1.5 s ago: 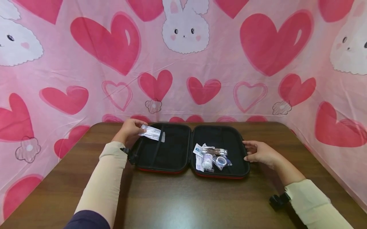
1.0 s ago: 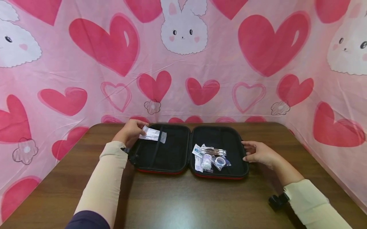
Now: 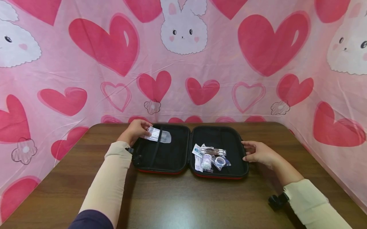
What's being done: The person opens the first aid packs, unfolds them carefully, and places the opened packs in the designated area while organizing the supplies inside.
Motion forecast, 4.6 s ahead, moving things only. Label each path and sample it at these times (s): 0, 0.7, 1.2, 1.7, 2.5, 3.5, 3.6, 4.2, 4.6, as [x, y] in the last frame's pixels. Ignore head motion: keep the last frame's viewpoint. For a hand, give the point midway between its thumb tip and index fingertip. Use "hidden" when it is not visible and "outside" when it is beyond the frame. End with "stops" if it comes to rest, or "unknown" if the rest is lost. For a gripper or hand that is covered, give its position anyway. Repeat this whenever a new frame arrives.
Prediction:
long flat white packet: [158, 135] [165, 136] [168, 137] [170, 137] [175, 136] stops
left hand: [150, 132] [155, 134] [156, 135] [157, 135] [160, 134] [162, 132] [162, 132] [169, 135] [175, 137]

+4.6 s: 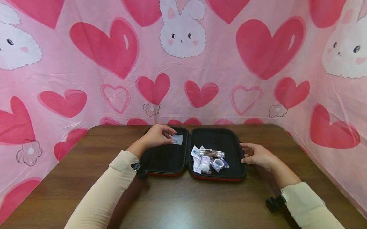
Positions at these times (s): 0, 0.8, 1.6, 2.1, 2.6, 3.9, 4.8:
wrapped white gauze roll: [205, 164] [205, 164] [205, 165] [205, 165] [200, 166] [188, 159] [166, 150]
left hand: [174, 138] [192, 149] [203, 169] [204, 169] [198, 166] [183, 160] [159, 151]

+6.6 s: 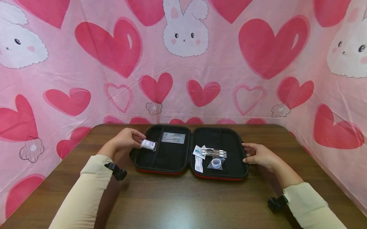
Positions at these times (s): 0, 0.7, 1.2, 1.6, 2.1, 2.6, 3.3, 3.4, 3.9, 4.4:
wrapped white gauze roll: [149, 144] [153, 146] [160, 147] [161, 147] [164, 147] [166, 147] stops
left hand: [142, 143] [148, 146] [154, 148] [154, 147] [155, 147] [158, 148] [155, 145] [155, 143] [163, 139] [177, 141]

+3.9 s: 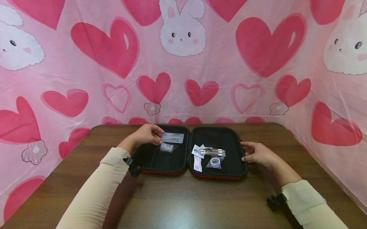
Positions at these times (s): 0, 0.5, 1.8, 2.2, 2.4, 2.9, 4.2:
pale blue square wipe packet: hidden hidden [204, 148] [208, 146] [206, 145] [202, 143] [176, 138]
left hand: [162, 139] [176, 141] [204, 149] [204, 146] [203, 143] [197, 142] [172, 136]

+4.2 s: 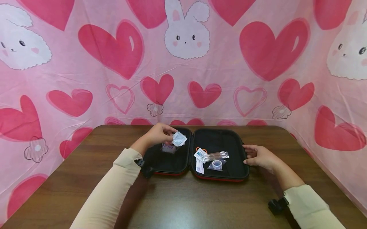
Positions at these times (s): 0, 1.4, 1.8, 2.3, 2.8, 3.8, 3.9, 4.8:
pale blue square wipe packet: [179, 139] [153, 146] [148, 152] [149, 155] [155, 156] [165, 154] stops
left hand: [175, 137] [147, 145] [143, 151] [144, 153] [150, 156] [158, 155] [159, 155] [155, 151]

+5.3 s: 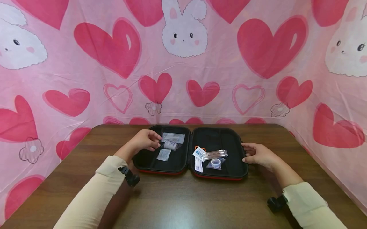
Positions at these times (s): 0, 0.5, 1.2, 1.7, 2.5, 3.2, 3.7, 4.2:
clear pack of cotton swabs: [215, 155] [215, 155] [215, 155] [215, 154] [214, 155] [212, 154] [207, 151] [199, 147]
left hand: [159, 144] [174, 144] [192, 148] [204, 156] [210, 158] [207, 153] [200, 151] [193, 146]

